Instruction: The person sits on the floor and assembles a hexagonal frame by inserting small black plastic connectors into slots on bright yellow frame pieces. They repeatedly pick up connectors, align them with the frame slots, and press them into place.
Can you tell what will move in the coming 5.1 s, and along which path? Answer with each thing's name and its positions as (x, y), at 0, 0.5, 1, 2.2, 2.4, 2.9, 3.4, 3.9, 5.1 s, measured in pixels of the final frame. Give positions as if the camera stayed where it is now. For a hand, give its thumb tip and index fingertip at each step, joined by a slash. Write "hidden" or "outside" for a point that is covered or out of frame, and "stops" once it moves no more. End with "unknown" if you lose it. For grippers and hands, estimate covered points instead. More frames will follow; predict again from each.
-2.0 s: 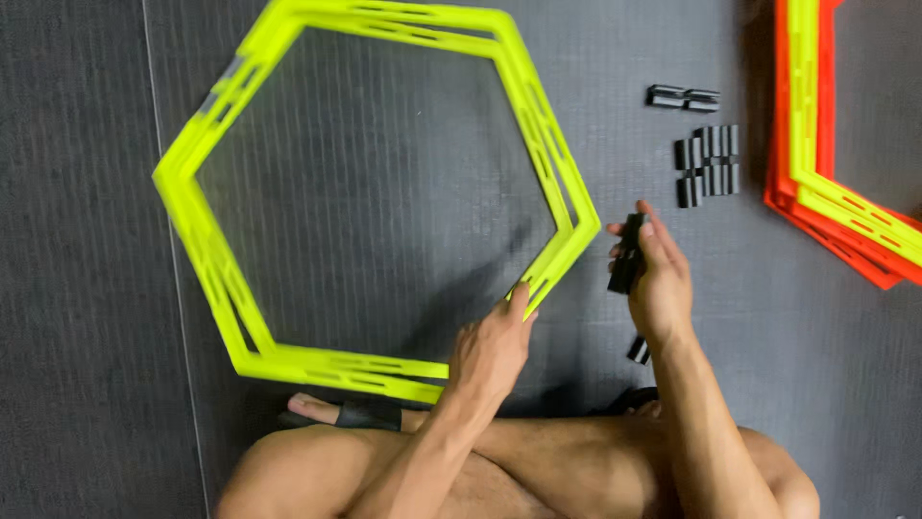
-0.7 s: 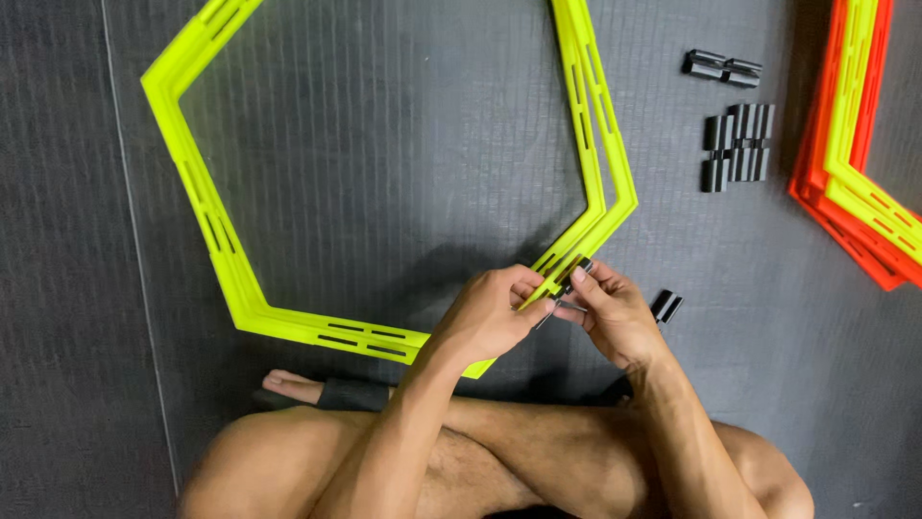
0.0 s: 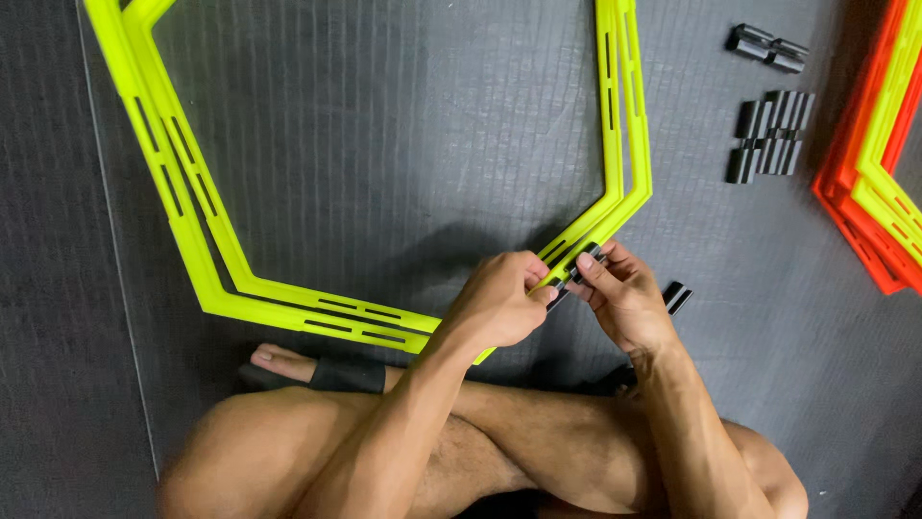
yellow hexagonal frame pair: (369, 118) (355, 129) (369, 119) (366, 126) (371, 125) (405, 133) (407, 162) (394, 151) (350, 102)
black plastic connector: (571, 277) (564, 275) (585, 291) (572, 279) (569, 275) (565, 276) (555, 288) (615, 269) (820, 302)
left hand: (551, 292)/(547, 279) (547, 293)/(540, 285) (548, 277)/(551, 274) (557, 295)/(553, 282) (554, 293)/(548, 279) (552, 298)/(536, 281) (550, 318)/(529, 300) (531, 320)/(524, 291) (462, 277)/(446, 263)
right hand: (580, 254)/(577, 252) (568, 247)/(563, 248) (597, 269)/(589, 269) (574, 256)/(568, 249) (579, 256)/(573, 250) (556, 256)/(558, 261) (546, 276)/(553, 280) (621, 256)/(630, 241) (805, 322)/(808, 263)

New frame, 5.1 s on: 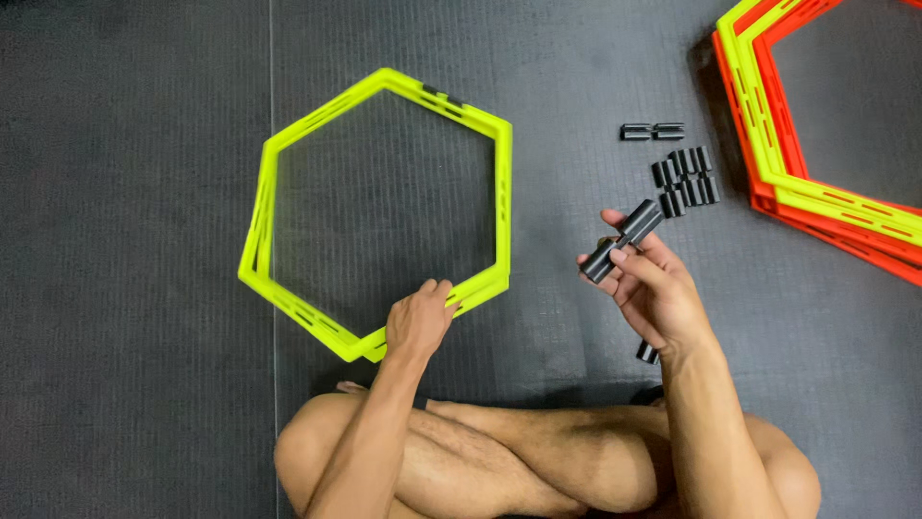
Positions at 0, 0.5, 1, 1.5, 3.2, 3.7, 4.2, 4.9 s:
yellow hexagonal frame pair: (377, 213) (414, 210) (470, 201) (434, 204) (513, 131) (394, 215) (397, 216) (416, 228)
black plastic connector: (621, 241) (581, 284) (600, 240) (596, 296) hidden hidden hidden (537, 308)
left hand: (456, 303)/(447, 298) (509, 308)/(507, 297) (444, 349)/(442, 325) (489, 314)/(496, 309) (578, 242)/(592, 234) (487, 288)/(496, 281) (491, 290)/(498, 284) (502, 313)/(512, 309)
right hand: (614, 253)/(606, 222) (576, 281)/(586, 281) (590, 230)/(599, 231) (591, 301)/(593, 257) unknown

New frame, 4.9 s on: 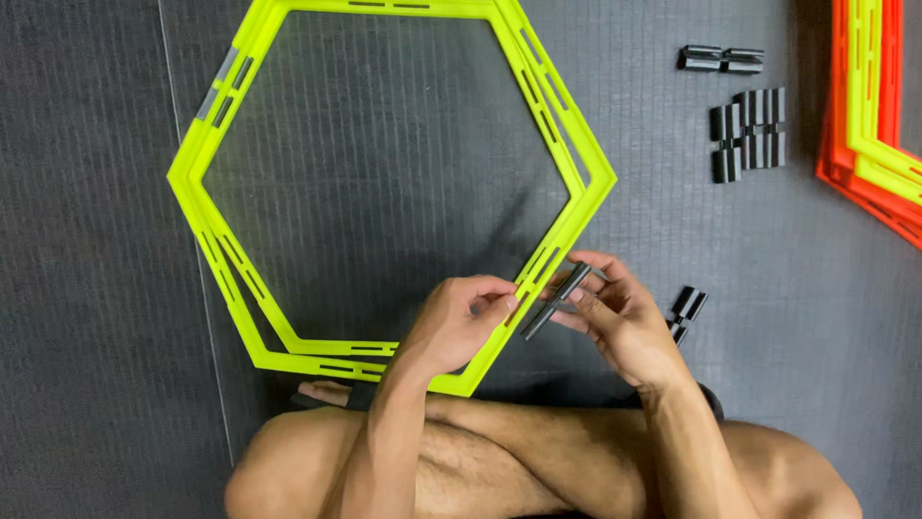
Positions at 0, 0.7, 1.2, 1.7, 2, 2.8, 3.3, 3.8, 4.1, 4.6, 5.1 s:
yellow hexagonal frame pair: (392, 180) (394, 175) (390, 186) (384, 181) (382, 180) (375, 177) (381, 183) (394, 181) (404, 182) (412, 191) (396, 197)
black plastic connector: (556, 300) (549, 289) (555, 288) (551, 296) (552, 298) (547, 279) (547, 283) (550, 297) (562, 301) (569, 307) (552, 312)
left hand: (510, 304)/(521, 296) (528, 308)/(525, 292) (537, 312)/(520, 301) (517, 292)/(522, 289) (518, 293)/(520, 293) (529, 299)/(523, 307) (532, 298)/(522, 309) (537, 305)/(518, 325) (543, 313)/(523, 334) (552, 319)/(531, 328) (548, 304)/(551, 309)
right hand: (572, 294)/(569, 257) (563, 289)/(567, 258) (567, 284)/(556, 247) (569, 282)/(554, 250) (563, 287)/(558, 258) (545, 255)/(540, 253) (544, 251)/(543, 256) (555, 264)/(540, 273) (558, 274)/(544, 276) (564, 285)/(549, 289) (562, 278)/(545, 288)

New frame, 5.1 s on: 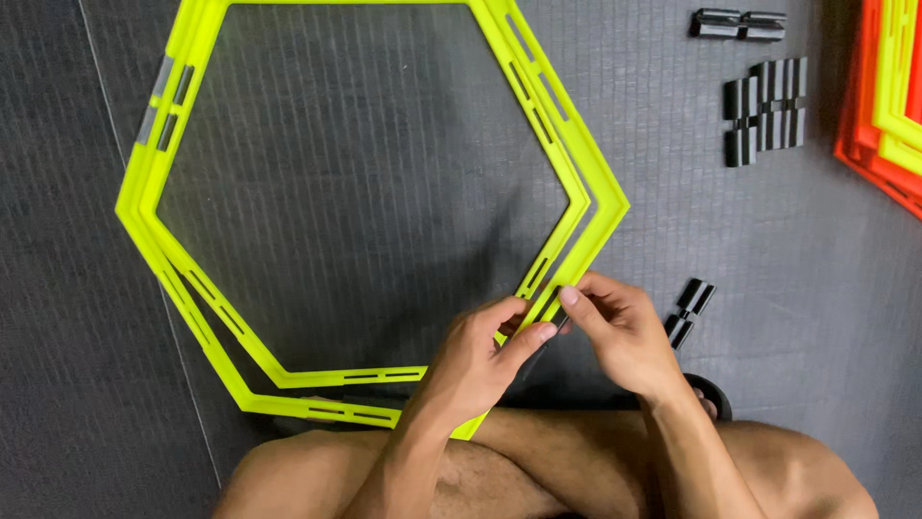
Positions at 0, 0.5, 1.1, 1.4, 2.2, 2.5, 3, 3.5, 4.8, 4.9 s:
yellow hexagonal frame pair: (373, 205) (369, 204) (360, 204) (351, 203) (356, 208) (353, 201) (369, 205) (371, 198) (378, 204) (377, 209)
black plastic connector: (553, 327) (550, 321) (544, 321) (540, 308) (540, 319) (541, 311) (544, 311) (542, 306) (545, 328) (540, 339)
left hand: (551, 326)/(553, 327) (541, 323)/(544, 314) (534, 322)/(538, 316) (530, 315)/(528, 323) (532, 326)/(524, 339) (530, 313)/(520, 330) (531, 309)/(520, 328) (536, 307)/(519, 331) (560, 306)/(530, 324) (563, 317)/(533, 332)
right hand: (564, 291)/(545, 299) (559, 306)/(543, 301) (557, 293)/(545, 290) (540, 285)/(534, 293) (545, 312)/(534, 314) (536, 299)/(525, 299) (548, 287)/(529, 292) (539, 286)/(529, 295) (545, 284)/(542, 308) (541, 289)/(543, 316)

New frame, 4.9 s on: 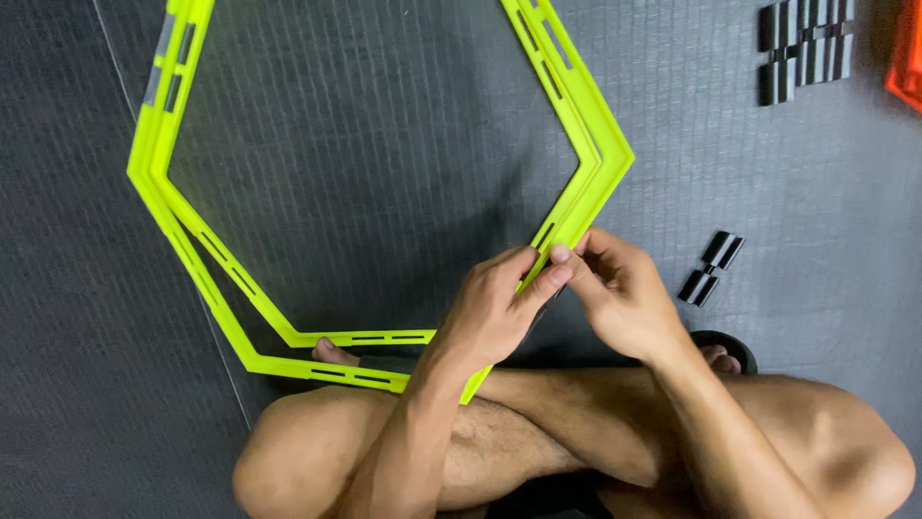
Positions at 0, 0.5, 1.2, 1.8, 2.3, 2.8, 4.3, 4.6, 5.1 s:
yellow hexagonal frame pair: (380, 163) (389, 188) (397, 213) (402, 196) (414, 193) (397, 185) (381, 166) (382, 161) (388, 156)
black plastic connector: (550, 294) (546, 352) (545, 380) (545, 372) (571, 346) (562, 352) (672, 281) (677, 285) (557, 322)
left hand: (572, 268)/(542, 286) (568, 339)/(536, 351) (590, 398)/(536, 394) (578, 372)/(529, 380) (533, 436)/(518, 367) (529, 409)/(521, 369) (518, 323)/(534, 309) (517, 320)/(536, 301) (513, 309)/(535, 289)
right hand: (552, 243)/(554, 270) (557, 299)/(560, 339) (572, 326)/(575, 369) (581, 302)/(582, 344) (609, 294)/(599, 316) (576, 312)/(564, 313) (693, 287)/(685, 259) (697, 291)/(693, 267) (560, 351)/(551, 346)

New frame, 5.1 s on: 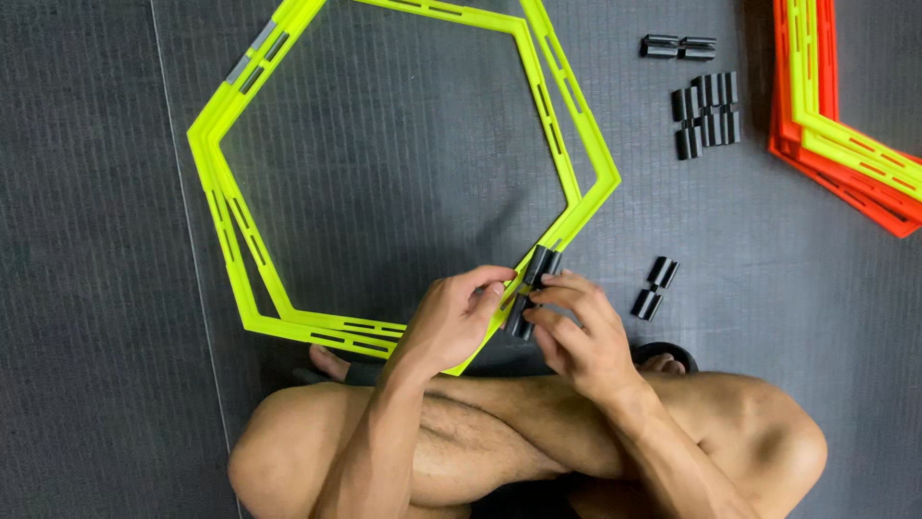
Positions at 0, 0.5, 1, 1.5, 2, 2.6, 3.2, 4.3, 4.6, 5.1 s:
yellow hexagonal frame pair: (402, 166) (401, 166) (406, 171) (400, 162) (402, 165) (407, 177) (393, 186) (395, 191) (390, 194) (386, 191)
black plastic connector: (532, 293) (538, 277) (548, 284) (547, 276) (545, 266) (548, 283) (518, 290) (525, 313) (525, 319) (547, 311)
left hand: (496, 290)/(514, 277) (508, 304)/(517, 274) (522, 317)/(517, 300) (526, 308)/(511, 294) (524, 300)/(510, 290) (540, 298)/(517, 302) (520, 302)/(493, 301) (533, 314)/(526, 287) (540, 316)/(531, 286) (528, 293)/(536, 272)
right hand: (534, 317)/(527, 312) (538, 299)/(525, 290) (543, 260)/(533, 267) (551, 252)/(537, 258) (549, 242)/(545, 251) (539, 257)/(546, 263) (514, 266)/(524, 272) (533, 297)/(534, 292) (534, 304)/(534, 280) (571, 299)/(565, 271)

